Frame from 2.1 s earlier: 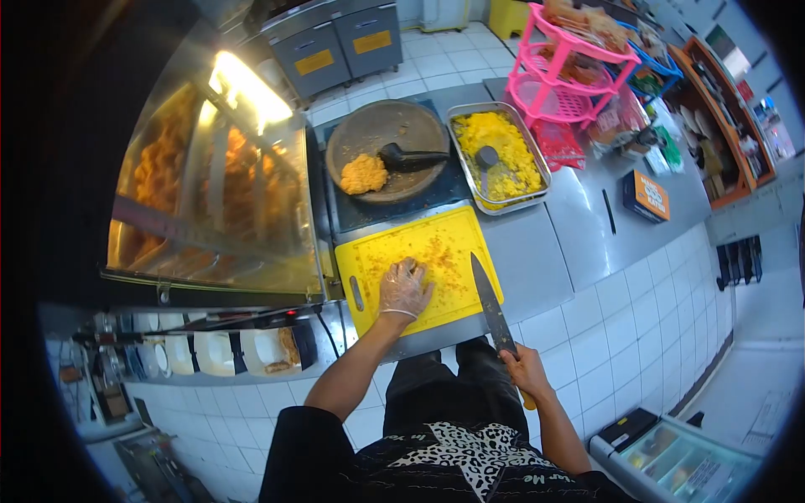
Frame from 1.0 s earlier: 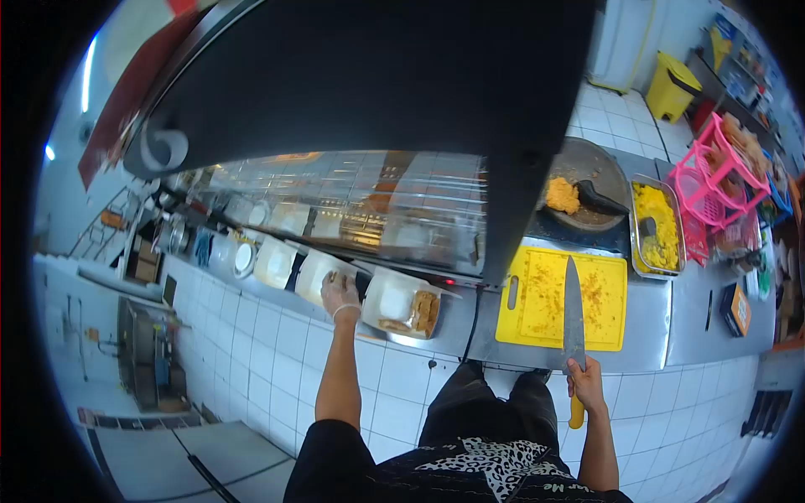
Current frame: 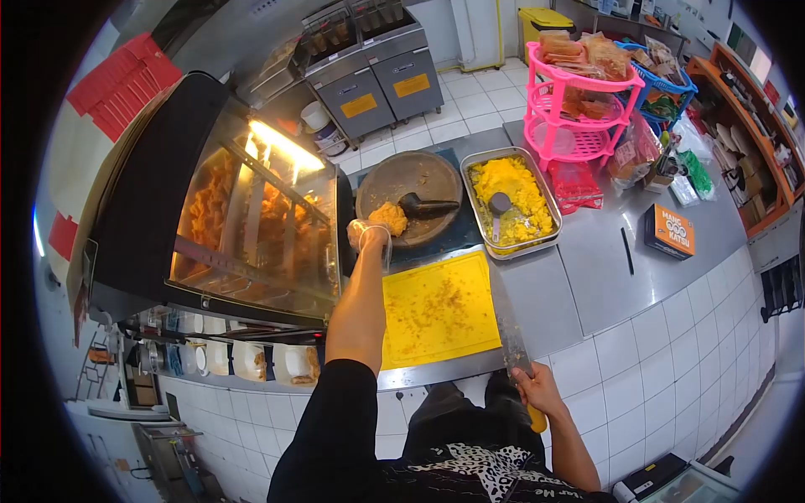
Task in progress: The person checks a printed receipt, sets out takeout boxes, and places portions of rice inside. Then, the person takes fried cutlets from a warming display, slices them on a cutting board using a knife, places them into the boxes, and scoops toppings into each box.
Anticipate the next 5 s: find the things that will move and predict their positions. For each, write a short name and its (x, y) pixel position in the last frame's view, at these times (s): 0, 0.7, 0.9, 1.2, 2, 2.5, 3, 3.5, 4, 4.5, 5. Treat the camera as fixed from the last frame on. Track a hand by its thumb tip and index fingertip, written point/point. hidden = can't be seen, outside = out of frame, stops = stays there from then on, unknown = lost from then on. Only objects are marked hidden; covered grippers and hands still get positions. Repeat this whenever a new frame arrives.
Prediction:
large knife with yellow handle: (514, 350) (444, 314) (431, 323) (428, 323) (430, 307) (427, 329) (423, 340) (423, 338) (498, 367) (472, 339) (443, 302)
golden breaded cutlet: (385, 220) (415, 316) (417, 316) (417, 316) (417, 316) (417, 316) (417, 316) (417, 316) (421, 320) (412, 319) (307, 399)
left hand: (384, 222)/(369, 227) (412, 327)/(392, 322) (395, 302)/(379, 287) (409, 283)/(393, 258) (404, 268)/(388, 254) (403, 292)/(388, 269) (400, 300)/(383, 274) (398, 321)/(378, 291) (413, 346)/(429, 307) (415, 322)/(411, 312) (307, 402)/(306, 384)
right hand: (512, 369)/(517, 380) (466, 337)/(471, 337) (450, 333)/(455, 331) (452, 334)/(452, 330) (449, 317)/(450, 315) (449, 340)/(450, 337) (445, 351)/(447, 347) (446, 353)/(449, 350) (494, 391)/(496, 401) (476, 364)/(481, 372) (461, 328)/(465, 320)

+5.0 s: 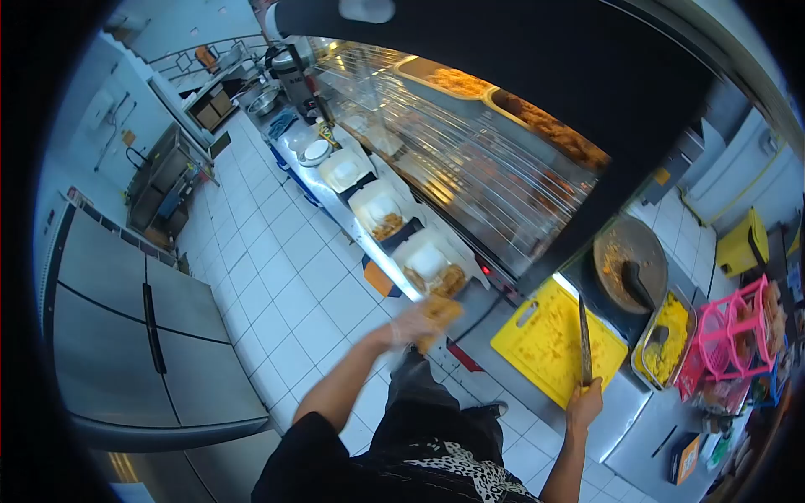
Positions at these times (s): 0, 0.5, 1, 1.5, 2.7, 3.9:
golden breaded cutlet: (435, 317) (357, 169) (359, 181) (360, 186) hidden hidden
metal serving scoop: (659, 334) (659, 334) (659, 334) (659, 334) (678, 350) (657, 352)
left hand: (442, 323)/(446, 303) (362, 175)/(359, 164) (359, 177)/(359, 176) (353, 176)/(350, 175) (640, 346)/(638, 341) (652, 351)/(651, 348)
right hand: (581, 385)/(589, 383) (523, 360)/(536, 354) (462, 311)/(473, 309) (635, 364)/(637, 366) (670, 368)/(670, 367) (660, 364)/(656, 364)

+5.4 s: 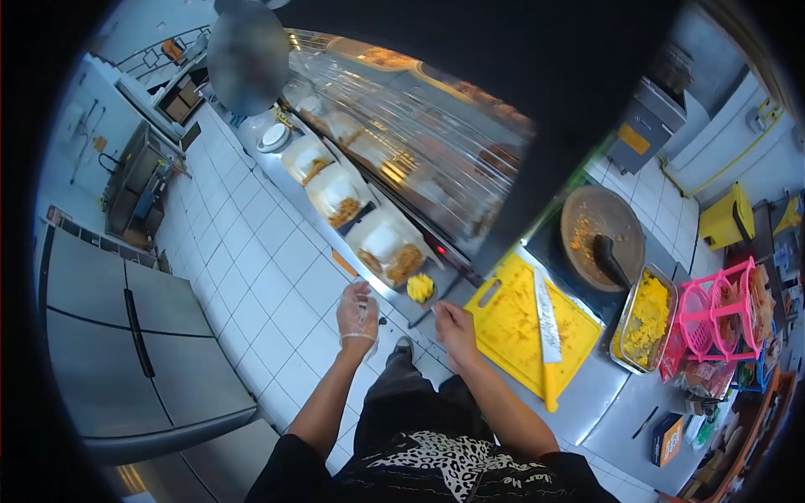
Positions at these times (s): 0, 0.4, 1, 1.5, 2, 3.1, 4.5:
metal serving scoop: (421, 289) (374, 227) (382, 243) (661, 359) (666, 342) (653, 340) (322, 173)
portion of scrambled egg: (419, 287) (387, 228) (372, 235) stops
portion of scrambled egg: hidden hidden hidden hidden hidden (632, 339) (322, 202)
left hand: (375, 297)/(371, 285) (372, 256)/(367, 238) (353, 248)/(352, 233) (555, 365)/(560, 351) (619, 345)/(615, 334) (626, 340)/(625, 335) (255, 296)/(258, 290)
right hand: (440, 306)/(431, 309) (383, 245)/(386, 243) (401, 271)/(394, 263) (635, 376)/(636, 372) (651, 355)/(651, 352) (654, 345)/(653, 352) (330, 192)/(332, 189)

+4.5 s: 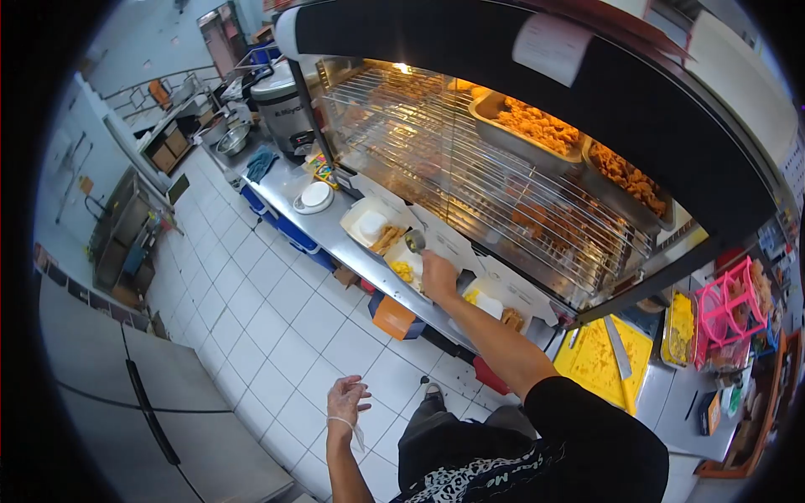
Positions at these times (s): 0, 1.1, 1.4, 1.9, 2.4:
metal serving scoop: (415, 241) (676, 326) (680, 331) (676, 349) (692, 334)
left hand: (362, 385)/(358, 377) (667, 350)/(662, 345) (667, 346)/(665, 341) (670, 344)/(667, 340) (664, 352)/(663, 346)
right hand: (424, 262)/(421, 258) (677, 338)/(677, 334) (683, 344)/(682, 343) (683, 359)/(681, 359) (700, 341)/(699, 345)

